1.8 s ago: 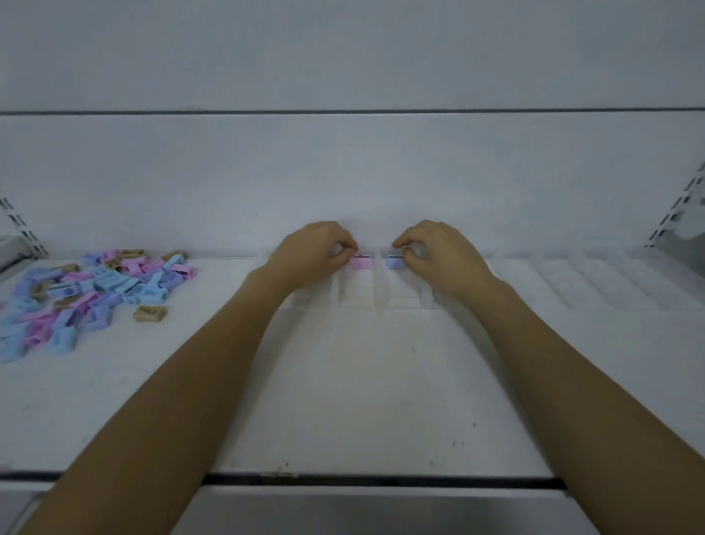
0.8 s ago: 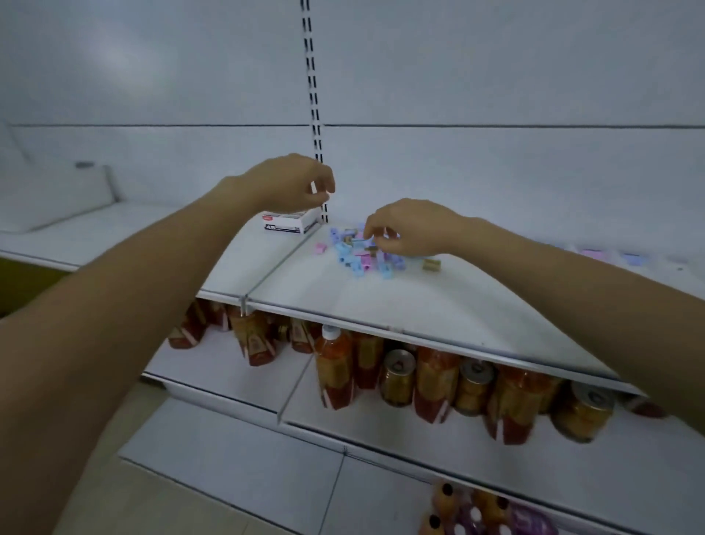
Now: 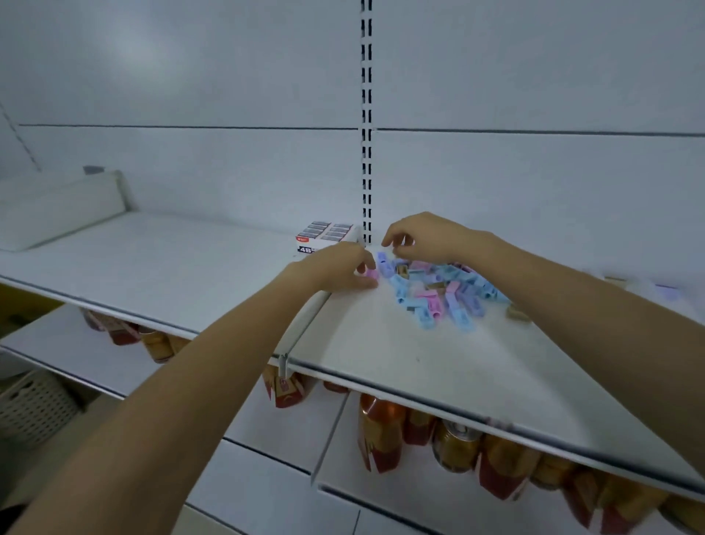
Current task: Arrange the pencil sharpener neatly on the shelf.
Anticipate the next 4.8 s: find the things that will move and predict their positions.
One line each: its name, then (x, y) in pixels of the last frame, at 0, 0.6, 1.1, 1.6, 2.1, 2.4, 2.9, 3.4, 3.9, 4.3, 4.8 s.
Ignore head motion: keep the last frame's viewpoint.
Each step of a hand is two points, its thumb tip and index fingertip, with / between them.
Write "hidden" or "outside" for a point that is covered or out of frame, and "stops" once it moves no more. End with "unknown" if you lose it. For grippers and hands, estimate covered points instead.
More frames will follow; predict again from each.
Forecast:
pink pencil sharpener: (370, 274) (354, 241) (354, 227) (440, 246) (571, 271) outside outside outside outside outside outside
purple pencil sharpener: (382, 257) (371, 245) (388, 233) (499, 300) (691, 358) outside outside outside outside outside outside
left hand: (375, 280)/(372, 268) (359, 252)/(356, 234) (360, 235)/(365, 219) (444, 250)/(460, 247) (592, 294)/(585, 284) outside outside outside outside outside outside
right hand: (398, 247)/(385, 245) (374, 248)/(368, 239) (393, 242)/(378, 232) (485, 309)/(480, 291) (679, 366)/(658, 339) outside outside outside outside outside outside

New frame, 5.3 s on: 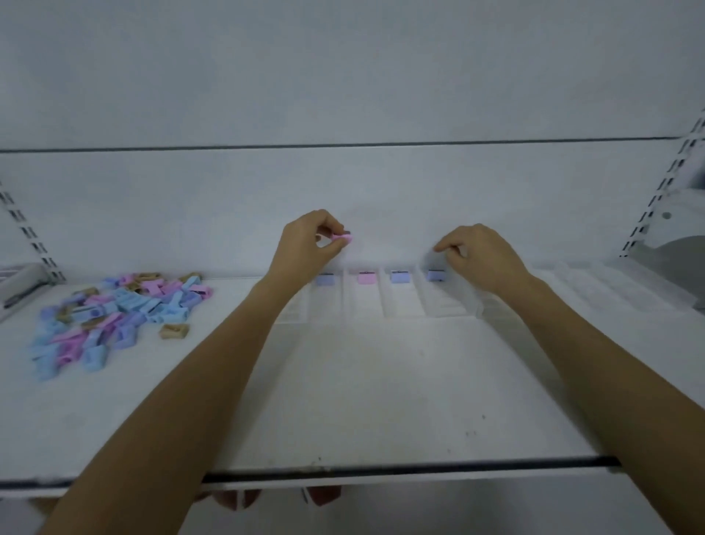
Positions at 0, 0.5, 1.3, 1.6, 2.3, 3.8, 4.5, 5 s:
pink pencil sharpener: (342, 237) (289, 281) (288, 290) stops
purple pencil sharpener: hidden hidden hidden hidden hidden (13, 318) (24, 288) (28, 266)
brown pencil sharpener: hidden hidden hidden hidden hidden hidden (82, 287) (85, 267)
left hand: (347, 235)/(340, 233) (294, 279)/(286, 276) (286, 272)/(289, 273) (285, 272)/(284, 269) (282, 278)/(283, 273) outside/(4, 293) (27, 295)/(51, 281) (32, 277)/(41, 251)
right hand: (452, 247)/(437, 248) (331, 291)/(316, 284) (333, 289)/(315, 277) (432, 263)/(425, 262) (438, 270)/(427, 271) (53, 310)/(50, 298) (79, 290)/(72, 284) (85, 273)/(70, 248)

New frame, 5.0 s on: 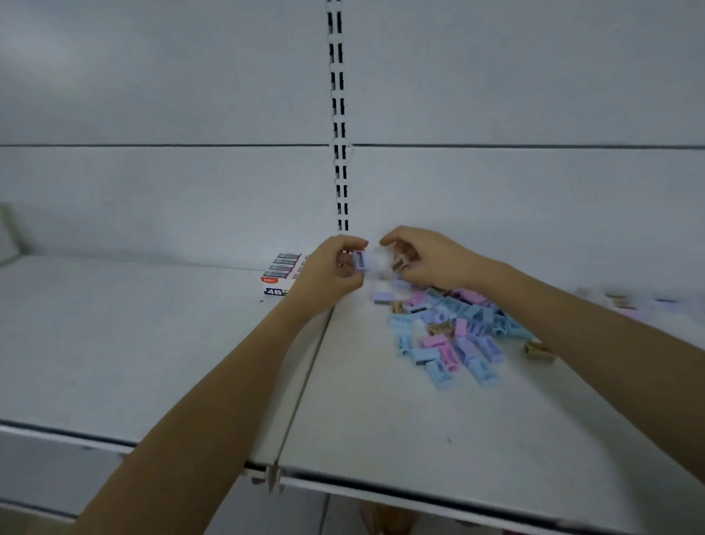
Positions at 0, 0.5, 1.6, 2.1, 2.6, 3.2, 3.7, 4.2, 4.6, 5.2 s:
purple pencil sharpener: (359, 260) (371, 262) outside outside outside outside outside outside stops
brown pencil sharpener: (399, 265) (422, 272) outside outside outside outside outside stops
left hand: (357, 271)/(366, 246) (386, 273)/(381, 250) (682, 291)/(679, 274) (702, 300)/(692, 294) (688, 312)/(672, 310) (694, 300)/(668, 306) (691, 297)/(666, 307) (697, 288)/(668, 307) (691, 291)/(666, 311) (689, 296)/(667, 314)
right hand: (402, 272)/(382, 244) (424, 282)/(416, 270) outside outside outside outside outside outside outside outside

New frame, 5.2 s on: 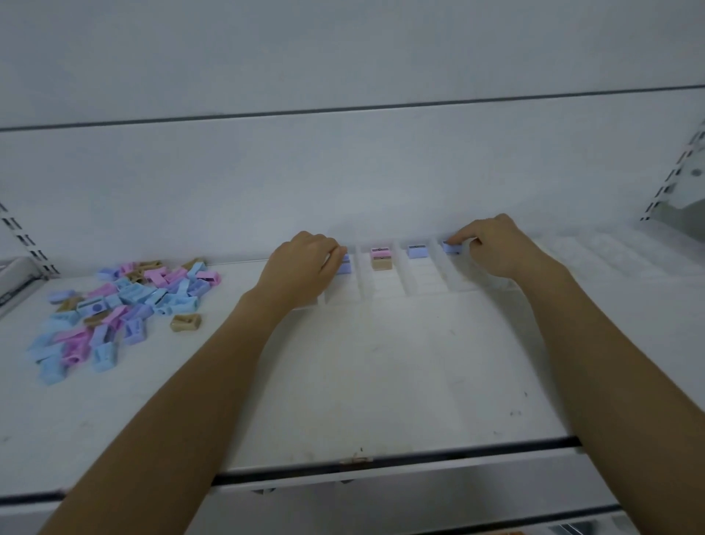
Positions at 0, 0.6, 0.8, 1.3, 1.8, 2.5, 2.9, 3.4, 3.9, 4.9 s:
purple pencil sharpener: (61, 297) (61, 297) (61, 297) (61, 297) (61, 297) (70, 287) (41, 264) (27, 275) (43, 267) (311, 241)
purple pencil sharpener: hidden hidden hidden hidden hidden (102, 273) (75, 259) (104, 262) (159, 303) (448, 275)
left hand: (339, 246)/(332, 265) (304, 219)/(306, 226) (247, 219)/(242, 223) outside outside/(27, 278) (67, 284)/(86, 275) (42, 271)/(49, 250) (44, 286)/(38, 262) (64, 278)/(64, 261) (346, 256)/(323, 251)
right hand: (480, 236)/(448, 238) (429, 218)/(396, 216) (338, 238)/(313, 240) (92, 282)/(88, 283) (94, 297)/(89, 291) (101, 270)/(95, 258) (81, 263)/(63, 252) (105, 272)/(92, 246) (146, 320)/(156, 300) (442, 286)/(436, 268)

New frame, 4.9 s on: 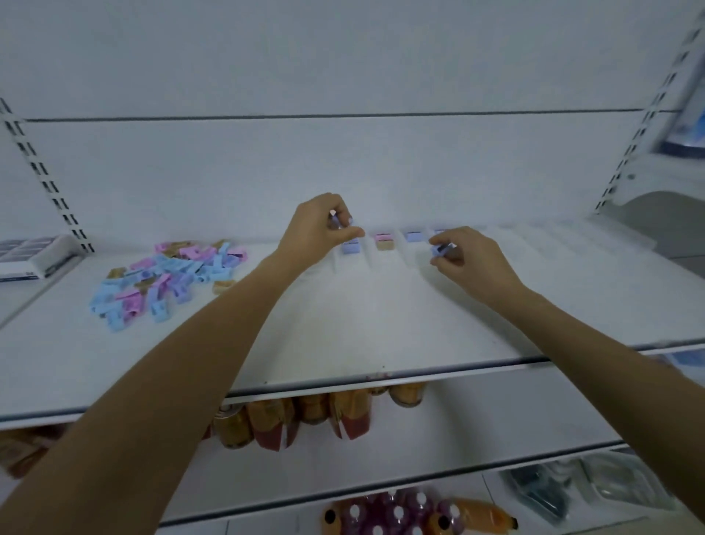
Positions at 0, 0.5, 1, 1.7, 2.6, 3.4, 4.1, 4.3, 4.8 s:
purple pencil sharpener: (335, 218) (392, 208) (417, 221) (420, 243) stops
purple pencil sharpener: (443, 249) (469, 234) (461, 205) (455, 236) (450, 241) stops
left hand: (361, 233)/(345, 226) (398, 212)/(393, 205) (412, 222)/(413, 217) (419, 239)/(414, 236) (412, 225)/(409, 228) (408, 229)/(405, 237) (363, 188)/(359, 188) (290, 178)/(287, 179) outside/(12, 215)
right hand: (438, 258)/(433, 244) (462, 239)/(462, 235) (461, 208)/(453, 202) (457, 236)/(451, 232) (459, 231)/(452, 218) (460, 233)/(454, 217) (405, 227)/(394, 223) (338, 238)/(331, 239) (152, 288)/(155, 285)

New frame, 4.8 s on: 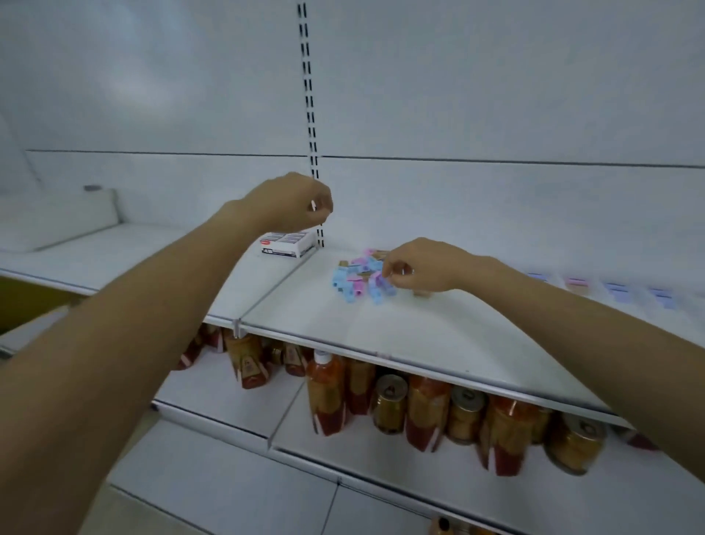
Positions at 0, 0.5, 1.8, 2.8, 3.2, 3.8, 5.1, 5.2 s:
brown pencil sharpener: (343, 264) (343, 264) (333, 234) (453, 237) (524, 251) (505, 262) (503, 284) (504, 285)
pink pencil sharpener: hidden (354, 257) (357, 243) (532, 266) (648, 263) (532, 265) (539, 290) (539, 290)
left hand: (326, 209)/(329, 212) (322, 236)/(330, 239) (336, 238)/(338, 232) (465, 245)/(465, 243) (528, 255)/(528, 252) (511, 266)/(505, 261) (501, 275)/(500, 276) (503, 272)/(502, 273)
right hand: (388, 276)/(385, 275) (359, 248)/(355, 251) (363, 245)/(352, 236) (525, 269)/(535, 268) (649, 262)/(651, 261) (536, 268)/(533, 265) (539, 284)/(534, 287) (544, 282)/(536, 284)

